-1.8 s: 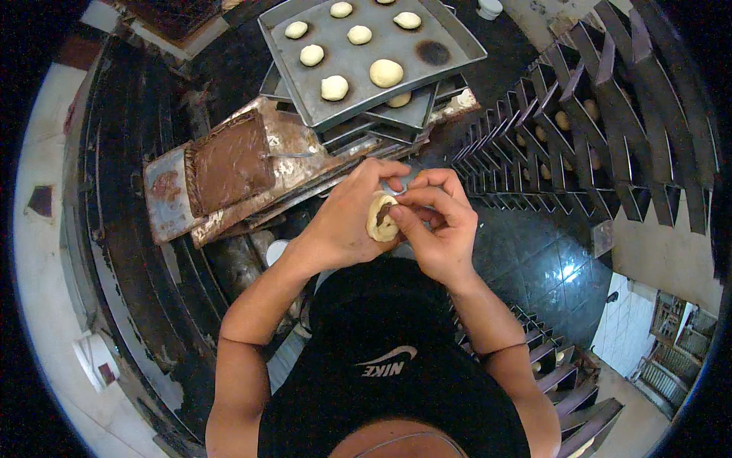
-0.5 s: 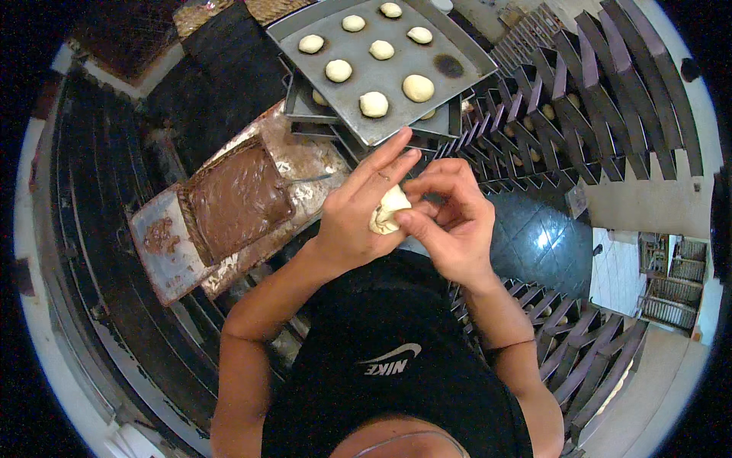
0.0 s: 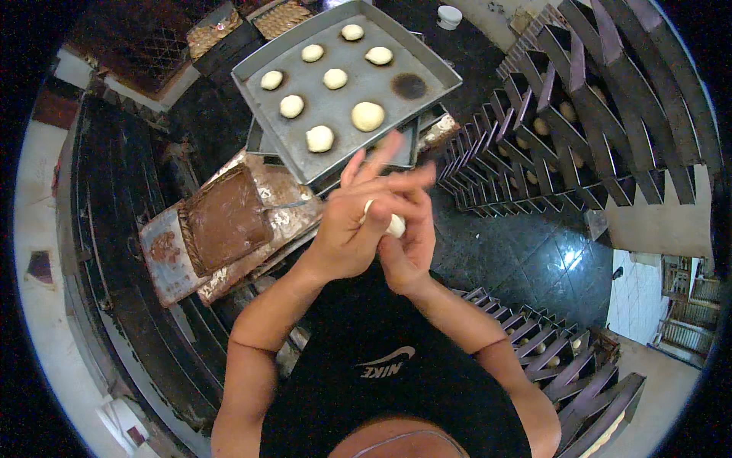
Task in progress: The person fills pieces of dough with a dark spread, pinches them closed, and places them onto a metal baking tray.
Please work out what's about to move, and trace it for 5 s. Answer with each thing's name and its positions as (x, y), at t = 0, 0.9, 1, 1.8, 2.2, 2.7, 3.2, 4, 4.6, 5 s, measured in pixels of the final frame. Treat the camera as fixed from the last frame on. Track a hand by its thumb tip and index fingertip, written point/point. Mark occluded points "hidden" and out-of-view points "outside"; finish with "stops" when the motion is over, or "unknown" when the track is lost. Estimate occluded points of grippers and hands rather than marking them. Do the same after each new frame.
pale dough ball: (389, 221) (382, 214) (362, 220) (461, 179) (565, 172) (562, 182) (506, 172) hidden hidden (410, 86)
left hand: (405, 209)/(417, 212) (372, 229)/(383, 201) (356, 238)/(361, 205) (457, 203)/(459, 188) (551, 182)/(556, 171) (584, 192)/(558, 126) (506, 164)/(500, 131) (381, 134)/(371, 117) (380, 132)/(374, 123) (369, 131)/(361, 126)
right hand: (393, 228)/(390, 191) (408, 185)/(374, 165) (388, 188)/(355, 169) (490, 155)/(458, 135) (588, 165)/(573, 143) (586, 172)/(569, 161) (524, 153)/(503, 149) (398, 86)/(396, 70) (381, 83)/(377, 48) (376, 133)/(379, 119)

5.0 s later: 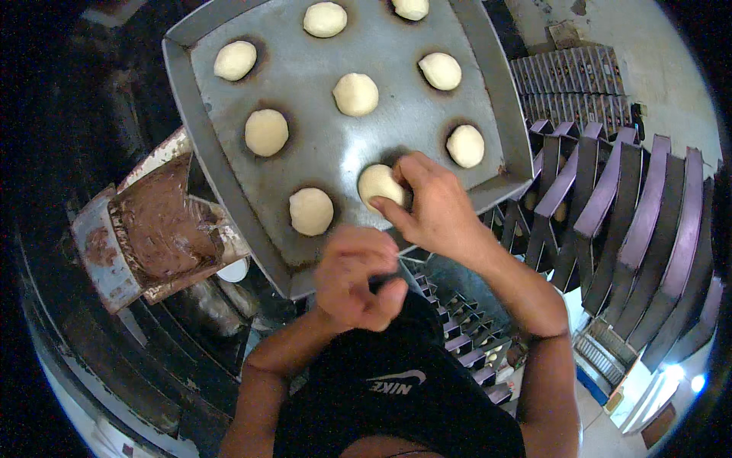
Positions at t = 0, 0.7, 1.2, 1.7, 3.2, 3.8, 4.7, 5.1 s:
pale dough ball: (382, 188) (296, 373) (198, 339) (169, 328) (209, 339) (301, 445) outside (502, 418)
metal spreading knife: (236, 219) (236, 219) (224, 231) (171, 261) (229, 223) stops
left hand: (401, 281)/(389, 261) (327, 366)/(303, 342) (212, 337)/(191, 324) (180, 324)/(161, 312) (233, 322)/(204, 311) (329, 428)/(306, 429) outside (490, 423)/(500, 425)
right hand: (389, 203)/(399, 184) (298, 371)/(302, 362) (233, 238)/(226, 227) (183, 259)/(174, 255) (226, 357)/(219, 349) (304, 449)/(312, 454) outside (528, 412)/(519, 409)

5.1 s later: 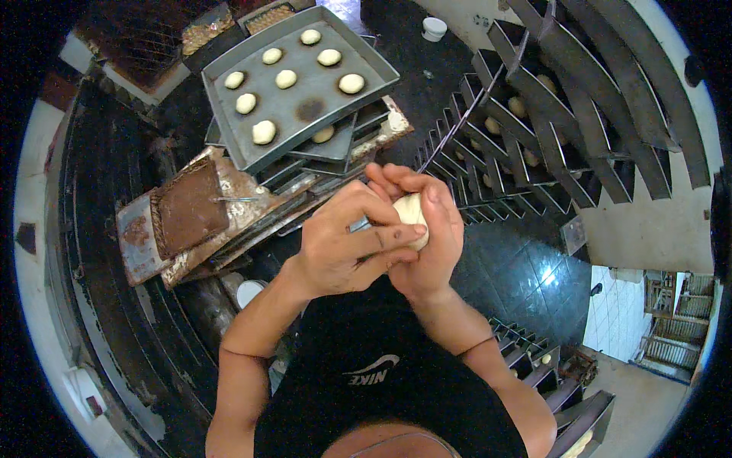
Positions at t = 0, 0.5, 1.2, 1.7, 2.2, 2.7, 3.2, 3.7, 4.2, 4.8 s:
pale dough ball: (351, 84) (351, 84) (351, 84) (351, 84) (371, 36) hidden hidden hidden hidden hidden
pale dough ball: (411, 220) (412, 171) (301, 112) (309, 107) (287, 57) hidden hidden hidden hidden hidden
metal baking tray with dough balls: (293, 87) (293, 87) (293, 87) (293, 87) (289, 30) hidden hidden hidden (648, 20) hidden
left hand: (416, 258)/(416, 236) (427, 171)/(420, 118) (258, 136)/(250, 130) (244, 162)/(218, 159) (161, 141)/(168, 142) unknown
right hand: (437, 191)/(408, 178) (432, 150)/(411, 148) (294, 120)/(285, 106) (378, 55)/(387, 42) (432, 51)/(419, 30) unknown

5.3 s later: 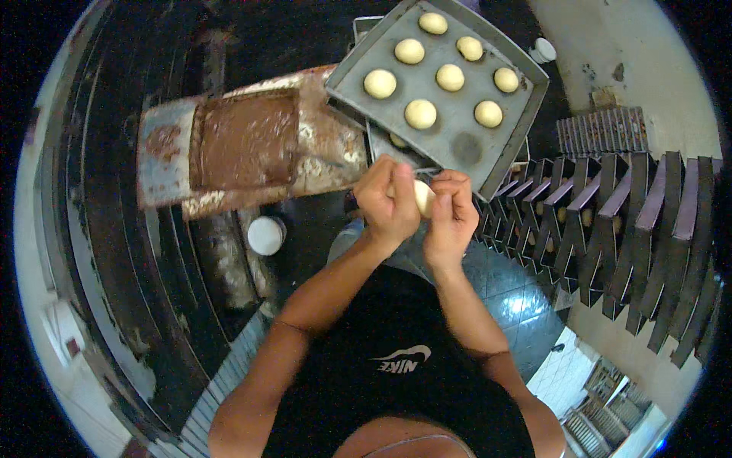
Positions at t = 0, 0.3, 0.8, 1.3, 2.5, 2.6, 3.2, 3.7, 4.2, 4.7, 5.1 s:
metal spreading knife: (320, 159) (320, 159) (325, 152) (258, 177) (324, 157) stops
pale dough ball: (421, 198) (362, 249) (244, 240) (207, 227) (205, 211) (211, 205) (383, 236) (348, 312) (265, 365) (439, 432) (526, 379)
left hand: (408, 166)/(403, 185) (376, 261)/(362, 224) (273, 242)/(258, 224) (227, 232)/(217, 216) (228, 213)/(214, 200) (237, 210)/(221, 192) (399, 235)/(410, 190) (389, 298)/(405, 266) (262, 383)/(295, 369) (435, 430)/(473, 413) (504, 384)/(515, 385)
right hand: (435, 189)/(430, 188) (365, 239)/(372, 245) (330, 163)/(329, 150) (271, 178)/(265, 175) (328, 160)/(323, 159) (308, 169)/(308, 164) (394, 240)/(398, 231) (352, 314)/(363, 314) (280, 370)/(304, 314) (463, 431)/(474, 412) (539, 375)/(540, 360)

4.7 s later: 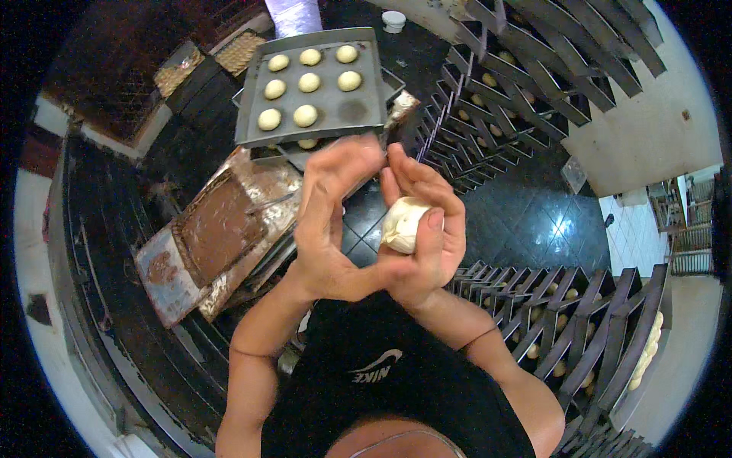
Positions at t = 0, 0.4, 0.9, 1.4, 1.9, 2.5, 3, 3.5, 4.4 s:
metal spreading knife: (276, 203) (276, 203) (276, 203) (276, 203) (276, 203) (276, 203) (276, 203) (276, 203) (266, 222)
pale dough ball: (406, 224) (490, 172) (517, 163) (485, 168) (385, 139) hidden hidden (349, 111) (349, 111)
pale dough ball: (304, 114) (304, 114) (304, 114) (304, 114) (304, 114) (304, 114) (304, 114) (311, 142) (226, 304)
left hand: (410, 235)/(407, 175) (494, 196)/(495, 180) (517, 182)/(521, 159) (494, 171)/(480, 110) (358, 143)/(346, 132) (310, 121)/(307, 116) (300, 122)/(301, 122) (293, 132)/(293, 137) (232, 290)/(215, 293)
right hand: (441, 216)/(418, 181) (505, 154)/(485, 140) (540, 143)/(520, 130) (512, 147)/(486, 141) (378, 116)/(372, 121) (319, 103)/(329, 71) (324, 121)/(325, 99) (299, 136)/(304, 138) (275, 218)/(264, 215)

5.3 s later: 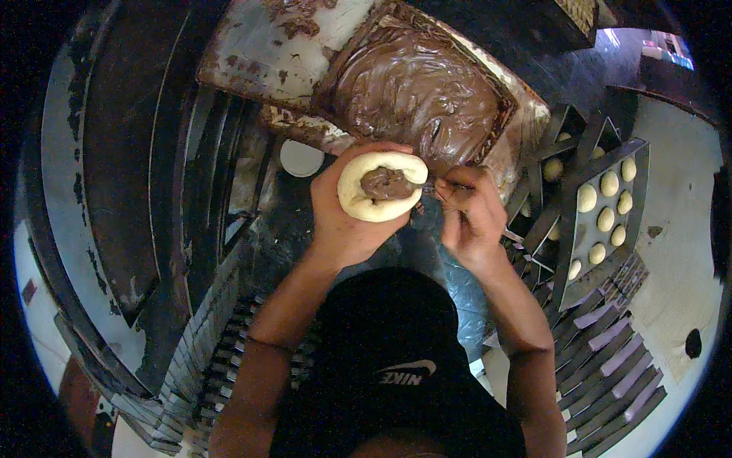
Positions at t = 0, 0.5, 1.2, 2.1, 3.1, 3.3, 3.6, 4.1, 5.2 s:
metal spreading knife: (428, 188) (477, 194) (487, 179) stops
pale dough ball: (380, 187) (368, 174) (551, 325) (496, 425) (529, 433) (538, 417) (547, 397) hidden (590, 257)
pale dough ball: (586, 198) (586, 198) (586, 198) (586, 198) (586, 198) (586, 198) (586, 198) (586, 198) (514, 295)
left hand: (416, 199)/(398, 154) (398, 193)/(391, 158) (545, 321)/(565, 304) (501, 410)/(527, 410) (515, 422)/(526, 424) (526, 412)/(542, 411) (537, 395)/(568, 367) (574, 248)/(585, 228) (522, 304)/(522, 283)
right hand: (442, 194)/(445, 191) (475, 195)/(480, 184) (541, 335)/(553, 337) (486, 424)/(499, 427) (532, 431)/(540, 425) (542, 410)/(548, 404) (550, 394)/(553, 387) (571, 230)/(584, 218) (539, 286)/(518, 292)

